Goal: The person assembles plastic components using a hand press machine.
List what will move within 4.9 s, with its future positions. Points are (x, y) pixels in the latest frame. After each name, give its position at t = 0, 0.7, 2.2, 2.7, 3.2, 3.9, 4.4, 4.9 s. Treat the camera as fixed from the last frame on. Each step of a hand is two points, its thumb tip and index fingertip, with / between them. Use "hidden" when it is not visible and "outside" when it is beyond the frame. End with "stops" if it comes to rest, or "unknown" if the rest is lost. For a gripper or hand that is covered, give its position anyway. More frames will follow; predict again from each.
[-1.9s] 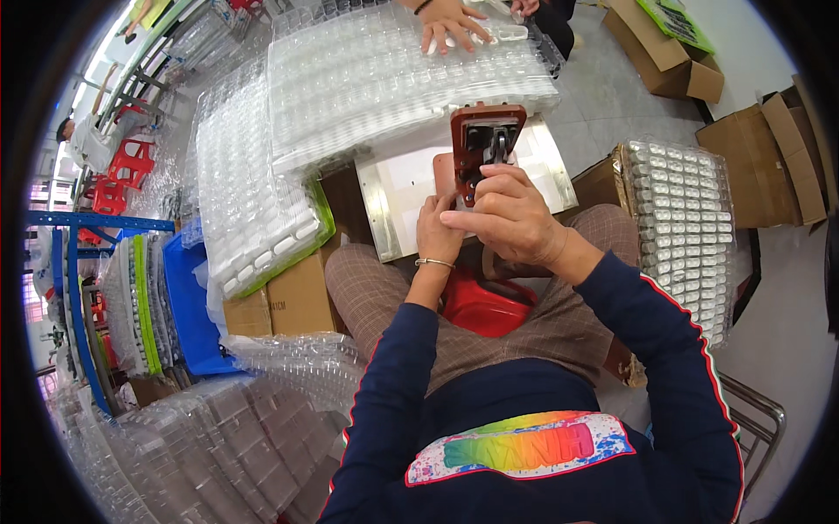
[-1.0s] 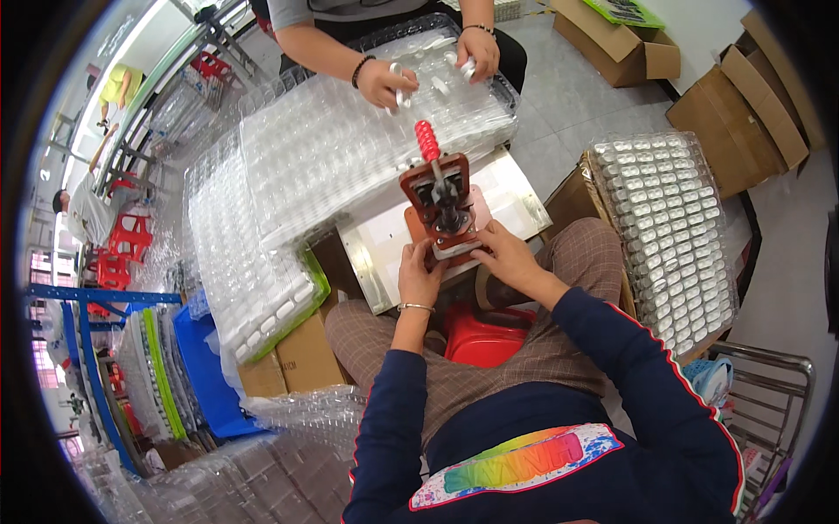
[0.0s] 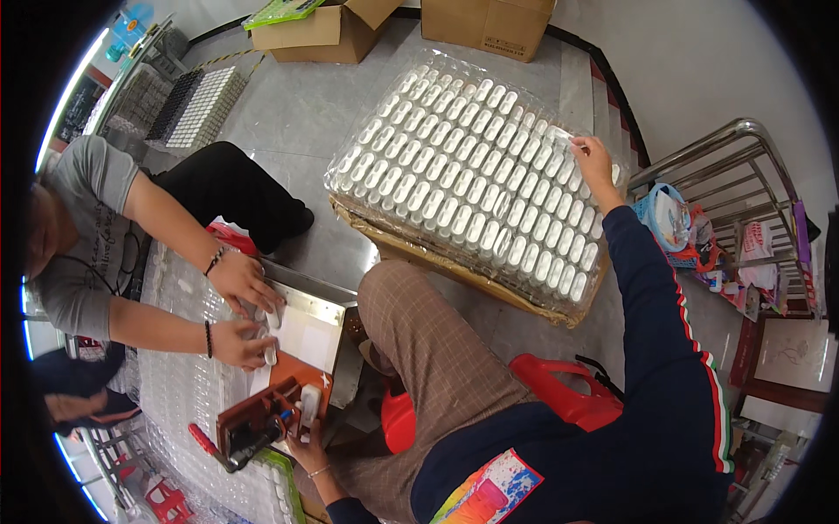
press lever with red ribbed grip: (203, 439) (203, 439) (203, 439) (203, 439) (203, 439) (203, 439) (203, 439) (213, 457)
small white oval plastic component: hidden hidden (250, 293) (270, 290) (291, 317) (314, 393) stops
left hand: (314, 424)/(295, 417) (325, 423)/(307, 417) (328, 412)/(312, 417) (334, 412)/(311, 412) (329, 413)/(309, 412) (327, 410)/(303, 408) stops
right hand: (574, 147)/(574, 142) (542, 104)/(530, 95) (251, 280)/(251, 277) (268, 299)/(268, 285) (301, 318)/(287, 313) (325, 392)/(312, 380) (325, 393)/(311, 382) (174, 465)/(183, 464)

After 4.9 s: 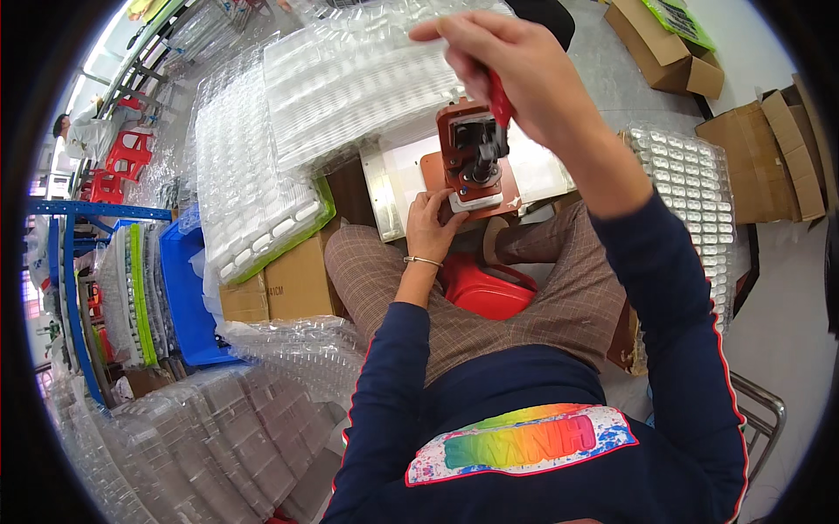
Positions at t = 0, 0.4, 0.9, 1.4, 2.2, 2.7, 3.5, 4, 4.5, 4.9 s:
press lever with red ribbed grip: (498, 94) (494, 183) (487, 72) (479, 77) stops
small white oval plastic component: (477, 193) (475, 191) (472, 190) (462, 197) (719, 257) hidden hidden hidden hidden hidden
small white oval plastic component: hidden hidden hidden hidden hidden hidden (514, 135) (541, 181) (533, 194) (475, 192)
small white oval plastic component: hidden hidden hidden hidden hidden hidden hidden (427, 156) (448, 193) (418, 192)
left hand: (463, 216)/(448, 192) (461, 214)/(451, 193) (462, 215)/(449, 191) (444, 218)/(433, 198) (429, 218)/(418, 195) (442, 227)/(433, 211) (465, 149)/(472, 145) (434, 163)/(428, 157) (453, 201)/(444, 182) (422, 201)/(415, 182)
right hand: (449, 30)/(419, 48) (466, 235)/(444, 224) (458, 14)/(435, 31) (481, 210)/(482, 199) (719, 252)/(718, 257) (721, 235)/(723, 236) (517, 146)/(518, 140) (529, 177)/(532, 172) (525, 196)/(524, 189) (497, 198)/(499, 188)

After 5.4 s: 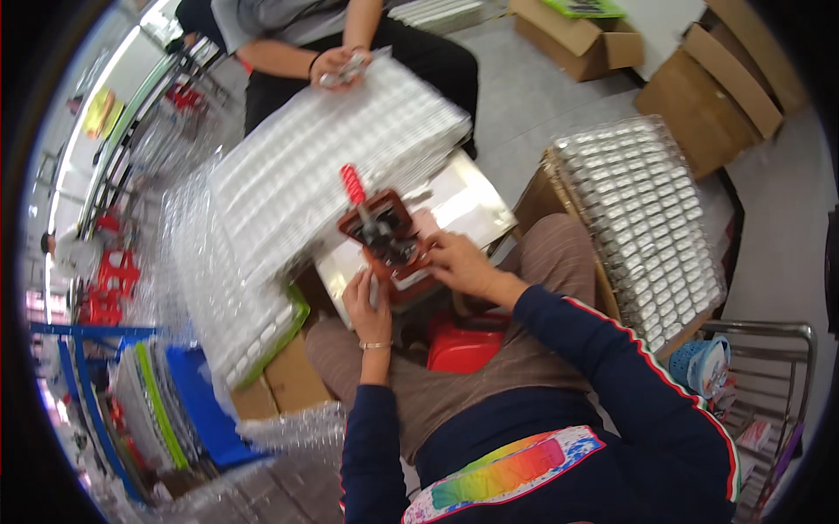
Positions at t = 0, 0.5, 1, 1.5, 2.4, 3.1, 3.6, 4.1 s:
press lever with red ribbed grip: (353, 185) (342, 194) (396, 278) (383, 245) (359, 181) stops
small white oval plastic component: (410, 271) (405, 265) hidden hidden (395, 275) (446, 250) (691, 235) hidden
small white oval plastic component: (374, 290) (362, 279) hidden hidden (372, 304) (357, 281) (327, 279) (319, 309)
left hand: (383, 286)/(370, 269) (404, 288)/(386, 274) (399, 288)/(385, 275) (402, 286)/(388, 271) (383, 304)/(369, 286) (365, 285)/(357, 280) (333, 280)/(322, 264) (338, 300)/(323, 298)
right hand: (433, 269)/(433, 261) (303, 170)/(302, 184) (391, 338)/(361, 334) (297, 253)/(288, 238) (422, 273)/(425, 271) (467, 253)/(468, 246) (692, 239)/(694, 237) (687, 226)/(686, 228)

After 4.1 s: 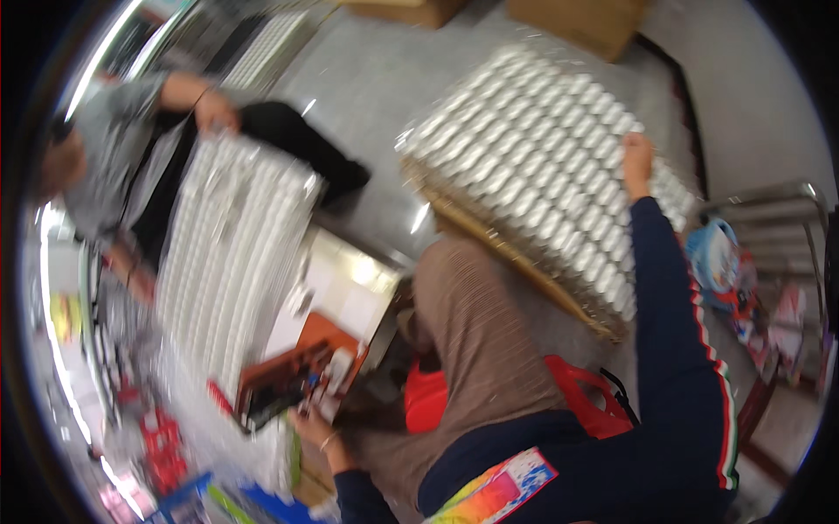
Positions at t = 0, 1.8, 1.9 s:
small white oval plastic component: (300, 413) (341, 352) (342, 350)
left hand: (309, 398)/(299, 400) (351, 364)/(334, 360) (352, 366)/(331, 362)
right hand: (627, 133)/(628, 133) (244, 461)/(241, 456) (218, 444)/(223, 440)

